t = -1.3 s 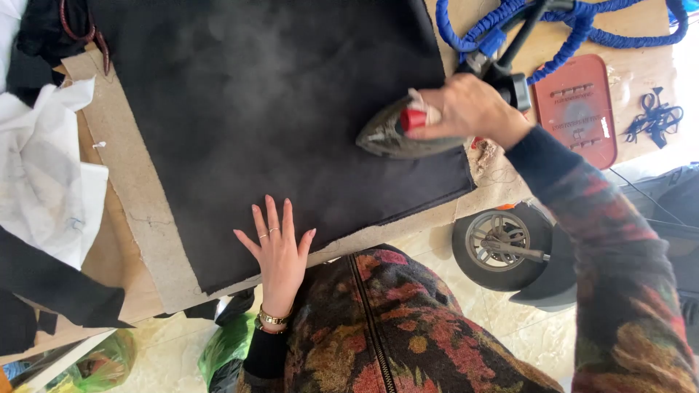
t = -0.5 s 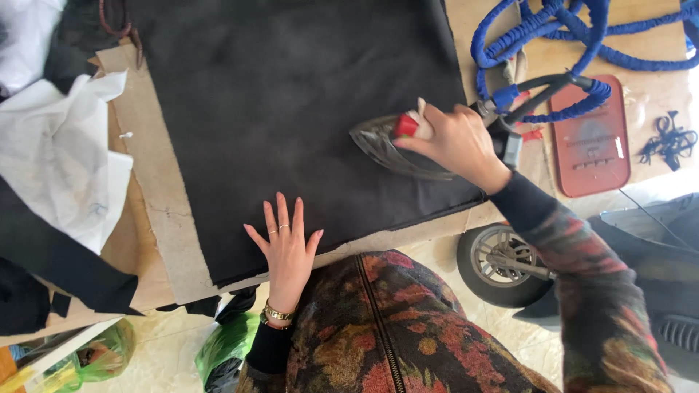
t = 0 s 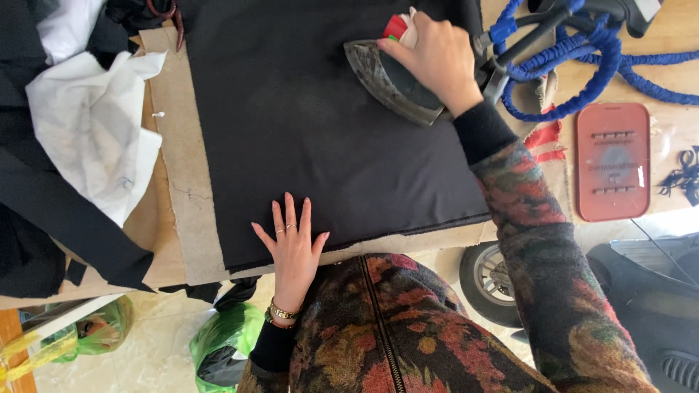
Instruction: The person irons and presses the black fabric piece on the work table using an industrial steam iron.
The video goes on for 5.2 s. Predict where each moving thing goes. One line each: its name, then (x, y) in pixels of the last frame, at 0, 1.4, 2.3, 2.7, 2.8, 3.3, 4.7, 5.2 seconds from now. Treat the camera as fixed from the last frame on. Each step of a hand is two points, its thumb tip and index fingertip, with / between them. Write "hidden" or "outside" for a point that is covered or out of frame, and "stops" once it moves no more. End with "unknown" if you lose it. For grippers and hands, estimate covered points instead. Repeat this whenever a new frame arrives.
steam iron with red handle: (415, 74) (443, 202) (471, 194) (468, 193) (466, 194) (490, 192) (587, 164) (587, 164)
large black fabric piece: (333, 126) (333, 126) (333, 126) (333, 126) (333, 126) (333, 126) (333, 126) (308, 151)
left hand: (328, 232)/(308, 199) (323, 230)/(305, 195) (321, 242)/(305, 210) (328, 238)/(315, 207) (329, 237)/(315, 206) (330, 238)/(316, 205) (252, 229)/(228, 221) (205, 239)/(201, 245)
right hand: (380, 44)/(420, 41) (422, 245)/(433, 204) (447, 219)/(477, 193) (442, 224)/(471, 195) (443, 225)/(470, 195) (475, 206)/(488, 190) (469, 156)/(493, 136) (466, 184)/(479, 193)

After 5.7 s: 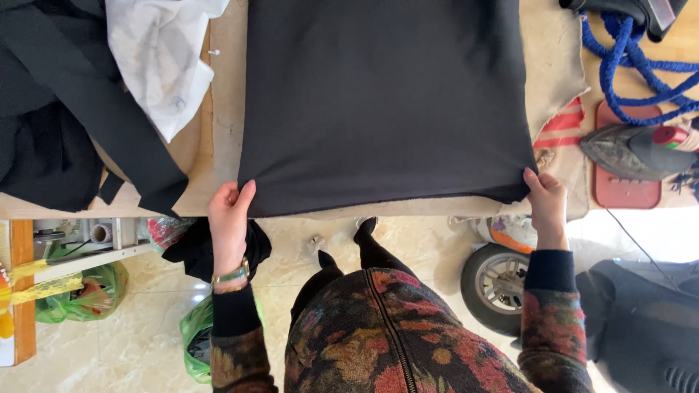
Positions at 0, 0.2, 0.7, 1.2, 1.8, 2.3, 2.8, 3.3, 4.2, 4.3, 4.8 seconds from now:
steam iron with red handle: (644, 151) (644, 151) (644, 151) (644, 151) (644, 151) (644, 151) (644, 151) (634, 171) (443, 177) (444, 176) (454, 116)
large black fabric piece: (384, 104) (384, 120) (380, 123) (367, 94) (349, 87) (349, 86) (332, 116) stops
left hand: (251, 185)/(248, 191) (257, 215)/(253, 223) (263, 239)/(259, 242) (360, 186)/(351, 174) (366, 180)/(359, 163) (334, 133)/(326, 119) (265, 99)/(243, 85) (413, 237)/(413, 222) (402, 231)/(404, 218) (401, 233)/(404, 220) (388, 235)/(395, 217)
right hand: (527, 172)/(527, 181) (520, 199)/(520, 206) (511, 230)/(512, 226) (494, 91)/(501, 86) outside (442, 67)/(449, 50) (552, 117)/(586, 88) (645, 170)/(660, 169) (423, 169)/(451, 155) (424, 163)/(454, 154) (443, 79)/(476, 84)

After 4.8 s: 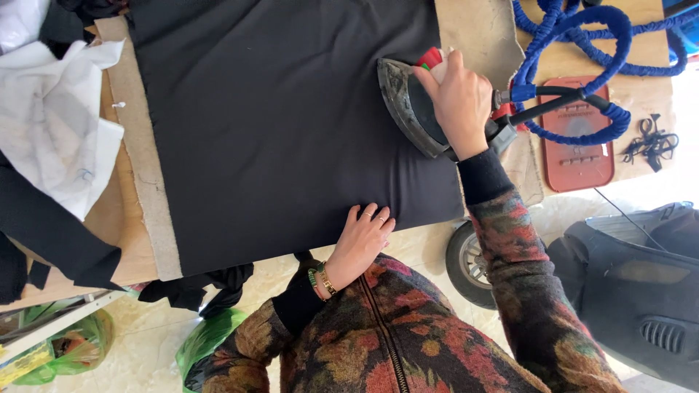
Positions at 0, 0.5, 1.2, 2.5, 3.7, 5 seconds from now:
steam iron with red handle: (435, 106) (449, 169) (445, 100) (422, 186) (397, 168) (414, 56)
left hand: (385, 239)/(390, 220) (374, 218)/(366, 195) (314, 177)/(295, 158) (291, 186)/(273, 171) (312, 223)/(302, 215) (413, 238)/(411, 214)
right hand: (417, 70)/(452, 69) (427, 141)/(460, 144) (434, 59)/(474, 49) (399, 201)/(423, 177) (368, 171)/(398, 148) (386, 24)/outside

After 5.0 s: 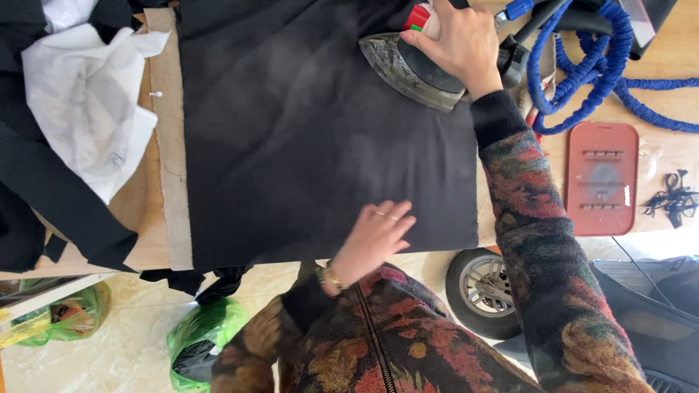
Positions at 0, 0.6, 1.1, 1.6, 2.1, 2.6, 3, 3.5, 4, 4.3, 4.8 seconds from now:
steam iron with red handle: (428, 66) (438, 127) (436, 127) (428, 63) (416, 164) (381, 167) (370, 89) (374, 159) (386, 197) (373, 132) (375, 159)
left hand: (404, 245)/(405, 222) (408, 260)/(406, 243) (409, 256)/(406, 242) (405, 255)/(403, 242) (369, 228)/(372, 217) (251, 109)/(237, 81) (247, 111)/(235, 83) (240, 107)/(234, 81) (241, 105)/(235, 80) (240, 104)/(233, 78) (238, 98)/(231, 72)
right hand: (405, 31)/outside (408, 121)/(442, 106) (408, 120)/(444, 104) (403, 30)/(441, 27) (391, 178)/(411, 144) (349, 178)/(371, 140) (334, 78)/(361, 42) (347, 172)/(363, 130) (354, 214)/(379, 181) (338, 134)/(364, 98) (341, 170)/(363, 131)

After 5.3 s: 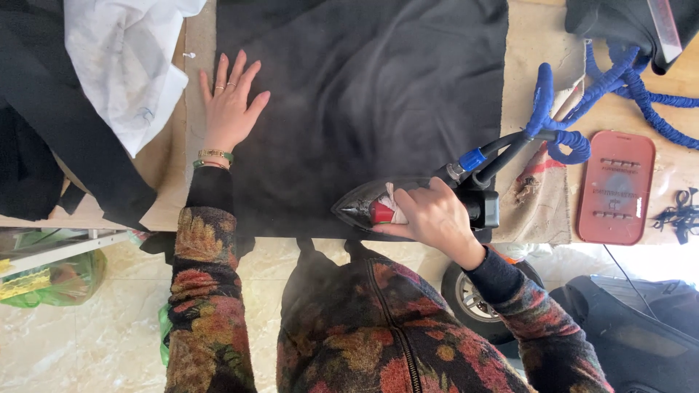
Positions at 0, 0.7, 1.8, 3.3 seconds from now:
steam iron with red handle: (406, 210) (433, 200) (600, 219) (619, 209)
left hand: (267, 91)/(261, 63) (335, 198)/(333, 185) (393, 250)/(407, 219) (212, 201)/(207, 207)
right hand: (371, 229)/(400, 197) (402, 213)/(428, 192) (611, 214)/(594, 195) (488, 204)/(490, 211)

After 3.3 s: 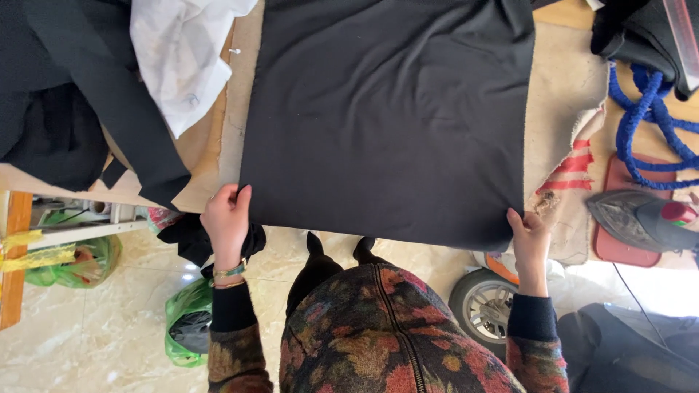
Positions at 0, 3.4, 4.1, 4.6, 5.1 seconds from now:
steam iron with red handle: (650, 219) (650, 219) (642, 222) (484, 198) (446, 178)
large black fabric piece: (388, 120) (393, 145) stops
left hand: (251, 188)/(245, 194) (385, 232)/(384, 217) (443, 336)/(458, 307) (447, 333)/(460, 302) (396, 261)/(397, 239)
right hand: (512, 215)/(514, 221) (657, 235)/(695, 186) (647, 229)/(669, 214) (475, 196)/(499, 169) (426, 174)/(460, 163)

